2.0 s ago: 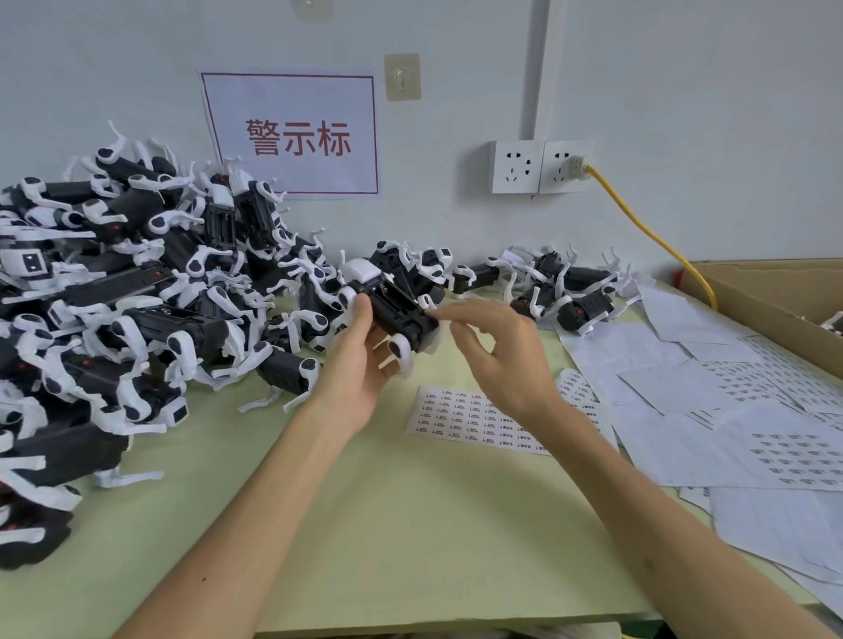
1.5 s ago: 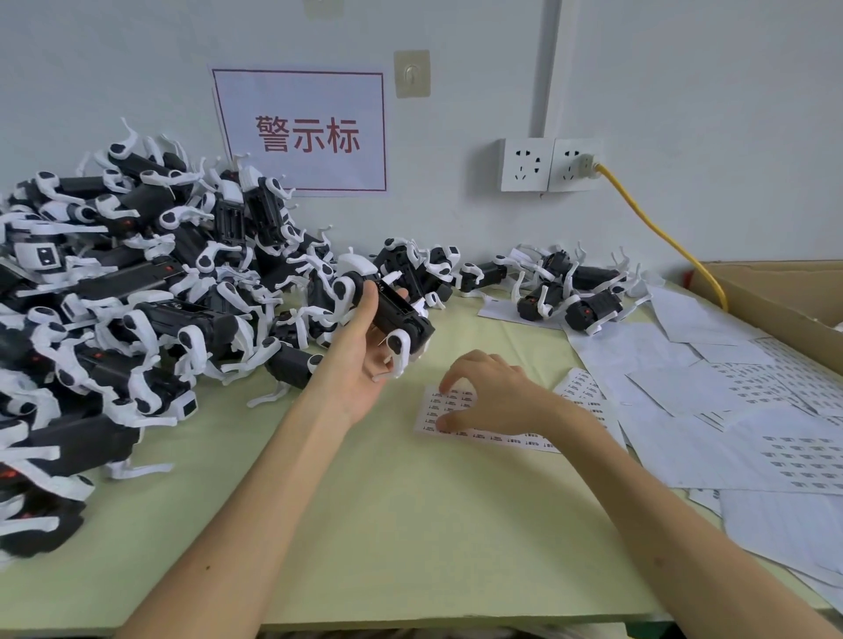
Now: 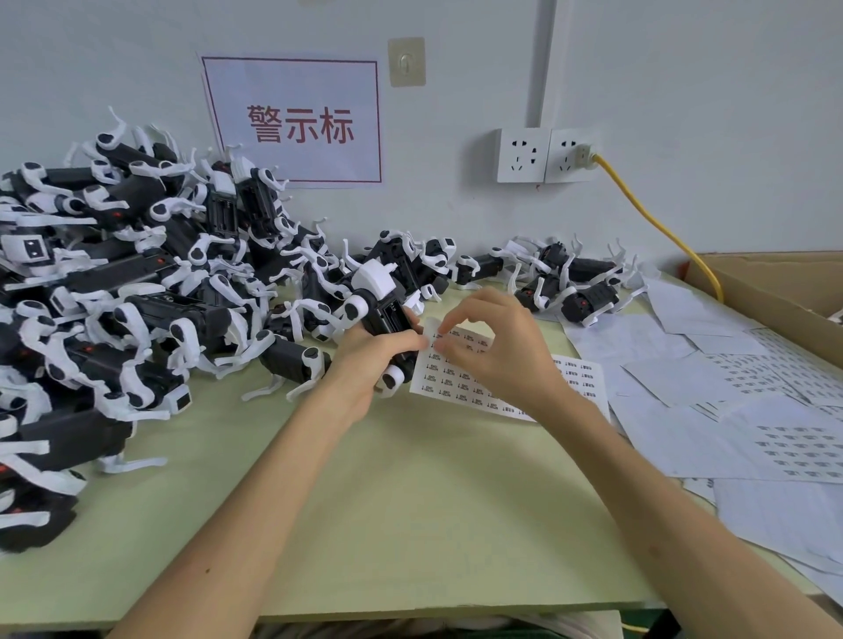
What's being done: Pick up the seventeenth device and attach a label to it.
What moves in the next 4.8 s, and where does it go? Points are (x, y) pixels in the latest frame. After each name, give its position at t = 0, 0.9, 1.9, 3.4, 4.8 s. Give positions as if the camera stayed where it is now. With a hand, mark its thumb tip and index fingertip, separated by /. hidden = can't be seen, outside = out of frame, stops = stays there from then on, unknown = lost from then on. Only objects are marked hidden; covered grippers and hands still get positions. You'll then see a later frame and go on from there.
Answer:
white sheet of printed labels: (485, 378) (469, 382) (468, 386) (489, 400) (491, 395)
left hand: (431, 343)/(420, 326) (438, 346)/(437, 317) (436, 347)/(428, 325) (433, 344)/(436, 323) (432, 346)/(436, 325)
right hand: (436, 343)/(442, 335) (456, 332)/(453, 341) (442, 338)/(447, 344) (470, 315)/(462, 320) (445, 338)/(448, 344)

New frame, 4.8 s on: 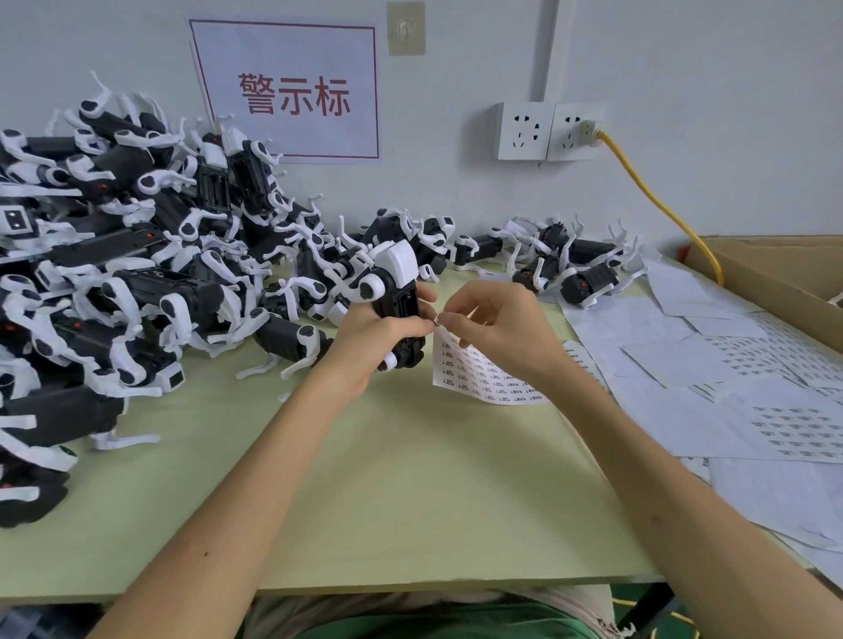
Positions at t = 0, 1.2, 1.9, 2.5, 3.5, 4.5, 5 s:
black and white robot dog toy: (396, 300) (381, 290) (376, 297) (395, 292) (377, 290) (442, 315) (412, 296)
small white label sticker: (437, 320) hidden (409, 283) (437, 298) hidden hidden hidden
left hand: (430, 325)/(434, 303) (338, 244)/(406, 267) (408, 278)/(409, 277) (433, 306)/(408, 280) (361, 246)/(401, 271) (439, 280)/(474, 302) (402, 267)/(435, 286)
right hand: (443, 317)/(446, 323) (393, 355)/(441, 245) (420, 319)/(404, 282) (447, 301)/(448, 296) (392, 345)/(440, 263) (475, 251)/(486, 242) (491, 261)/(487, 266)

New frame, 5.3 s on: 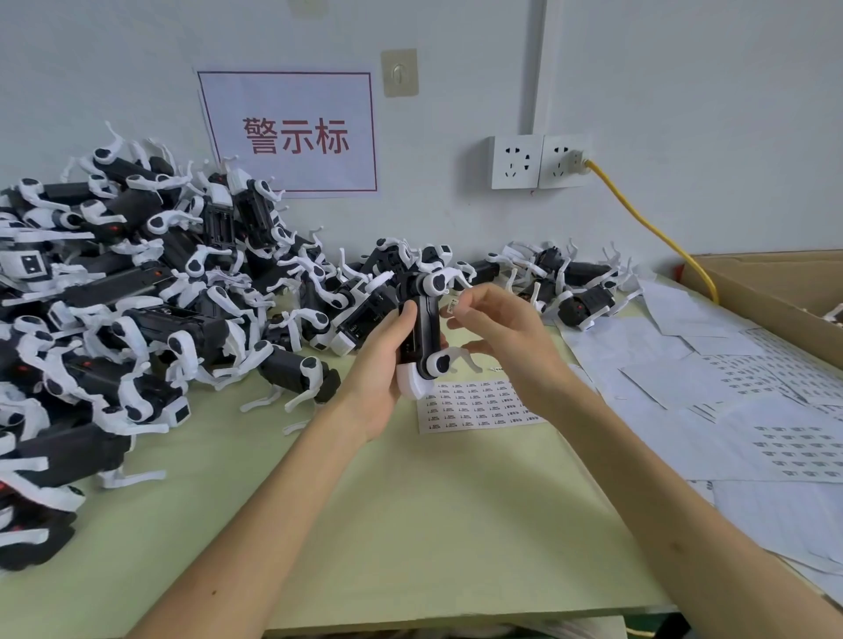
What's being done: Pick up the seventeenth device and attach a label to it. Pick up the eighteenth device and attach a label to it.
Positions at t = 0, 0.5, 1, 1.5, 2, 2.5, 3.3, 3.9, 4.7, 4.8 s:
black and white robot dog toy: (421, 329) (428, 332) (431, 333) (431, 335) (429, 333) (435, 340) (431, 341) (450, 370) hidden hidden
black and white robot dog toy: (365, 315) (365, 315) (365, 315) (365, 315) (365, 315) (365, 315) (365, 315) (365, 315) (365, 315) (381, 303)
left hand: (417, 300)/(442, 308) (430, 311)/(448, 311) (429, 314)/(447, 311) (430, 315)/(444, 310) (434, 314)/(448, 312) (435, 307)/(463, 307) (428, 310)/(460, 329) (415, 325)/(453, 363) (392, 334)/(350, 290) (394, 340)/(359, 281)
right hand: (454, 310)/(455, 316) (451, 311)/(449, 324) (452, 314)/(450, 327) (450, 315)/(450, 329) (449, 313)/(470, 327) (440, 317)/(459, 327) (468, 324)/(482, 318) (484, 342)/(471, 340) (549, 303)/(537, 290) (533, 309)/(518, 303)

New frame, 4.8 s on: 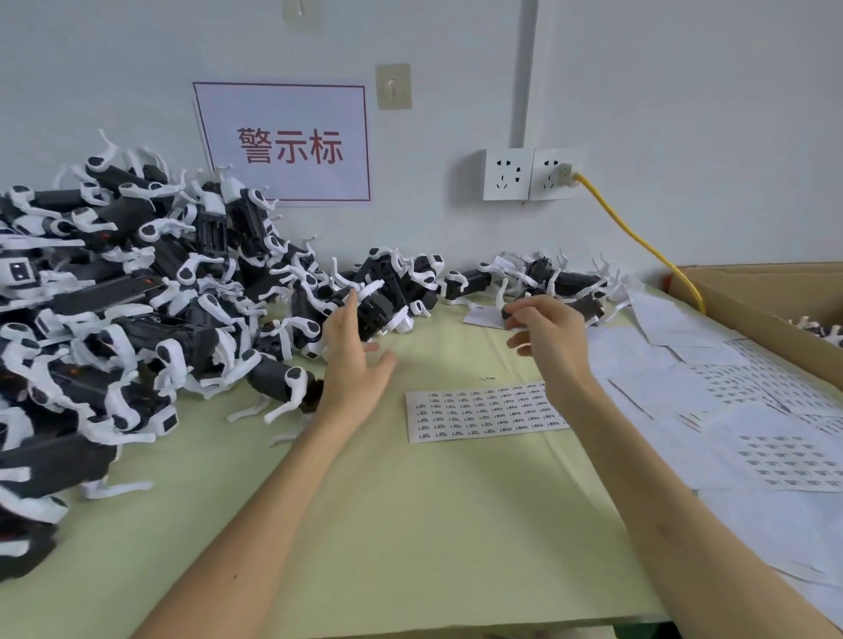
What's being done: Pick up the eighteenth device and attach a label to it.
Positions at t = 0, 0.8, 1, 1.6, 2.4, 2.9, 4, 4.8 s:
black and white robot dog toy: (370, 314) (387, 342) (404, 346) (439, 342) (435, 334) (441, 338) (393, 310) (361, 320)
left hand: (385, 349)/(351, 290) (373, 368)/(346, 324) (400, 363)/(380, 346) (401, 322)/(422, 347) (434, 325)/(463, 356) (444, 345)/(458, 327) (407, 326)/(420, 323) (366, 313)/(379, 334)
right hand: (523, 319)/(507, 313) (470, 352)/(452, 355) (472, 350)/(455, 355) (445, 368)/(441, 333) (455, 330)/(440, 330) (444, 324)/(452, 336) (431, 338)/(426, 319) (441, 410)/(445, 388)

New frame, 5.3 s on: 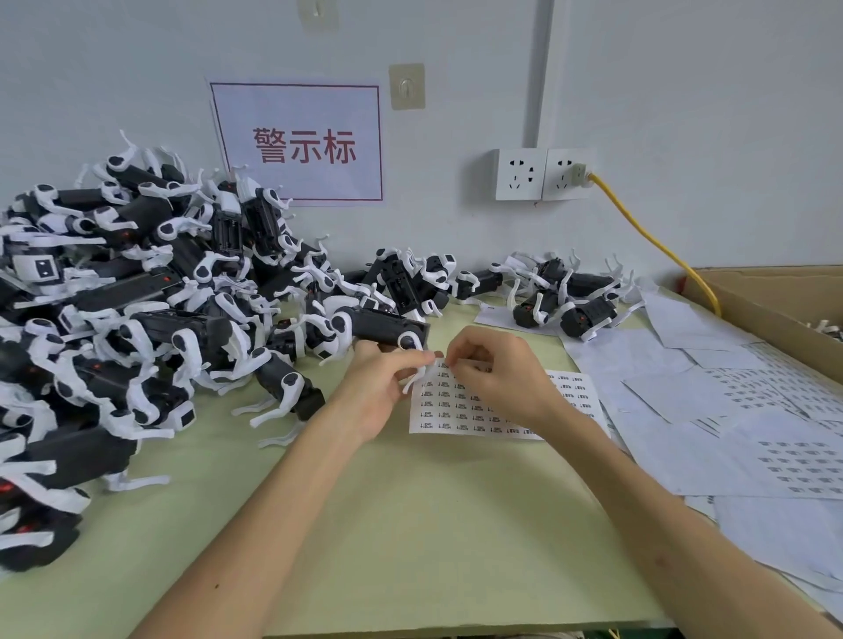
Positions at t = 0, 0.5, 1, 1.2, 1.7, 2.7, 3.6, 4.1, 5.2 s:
black and white robot dog toy: (378, 328) (386, 322) (387, 311) (399, 310) (400, 312) (404, 313) (358, 300) (374, 307) (371, 301)
white sheet of printed labels: (490, 406) (473, 394) (468, 388) (472, 395) (471, 400) (471, 396) (455, 398) stops
left hand: (433, 364)/(421, 352) (434, 373)/(415, 347) (441, 365)/(407, 319) (445, 371)/(417, 323) (447, 375)/(415, 326) (449, 371)/(416, 327) (407, 325)/(393, 318) (413, 327)/(424, 325) (422, 335)/(409, 319)
right hand: (463, 367)/(448, 368) (446, 355)/(455, 356) (445, 353)/(451, 360) (450, 358)/(460, 370) (457, 358)/(458, 368) (456, 363)/(457, 374) (450, 331)/(463, 353) (443, 339)/(456, 361) (441, 354)/(438, 362)

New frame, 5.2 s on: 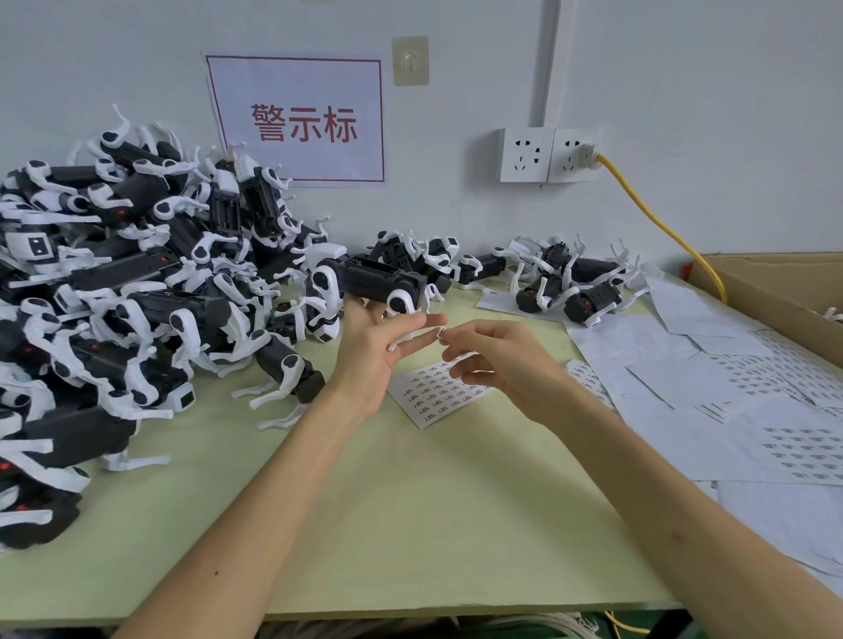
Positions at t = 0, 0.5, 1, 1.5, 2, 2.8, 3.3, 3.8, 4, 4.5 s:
black and white robot dog toy: (373, 282) (376, 289) (400, 297) (460, 251) (443, 291) (422, 319) (427, 320) (432, 321) stops
small white label sticker: (440, 332) (451, 318) hidden hidden hidden hidden (454, 305) stops
left hand: (425, 317)/(412, 301) (429, 327)/(409, 315) (423, 335)/(451, 332) (427, 344)/(453, 329) (404, 293)/(457, 318) (418, 298)/(449, 309) (428, 296)/(454, 303) (433, 301)/(456, 304) stops
right hand: (444, 337)/(441, 345) (452, 321)/(450, 322) (420, 343)/(454, 280) (509, 268)/(517, 259) (501, 269)/(491, 279) (502, 285)/(495, 279) (455, 307)/(456, 320) stops

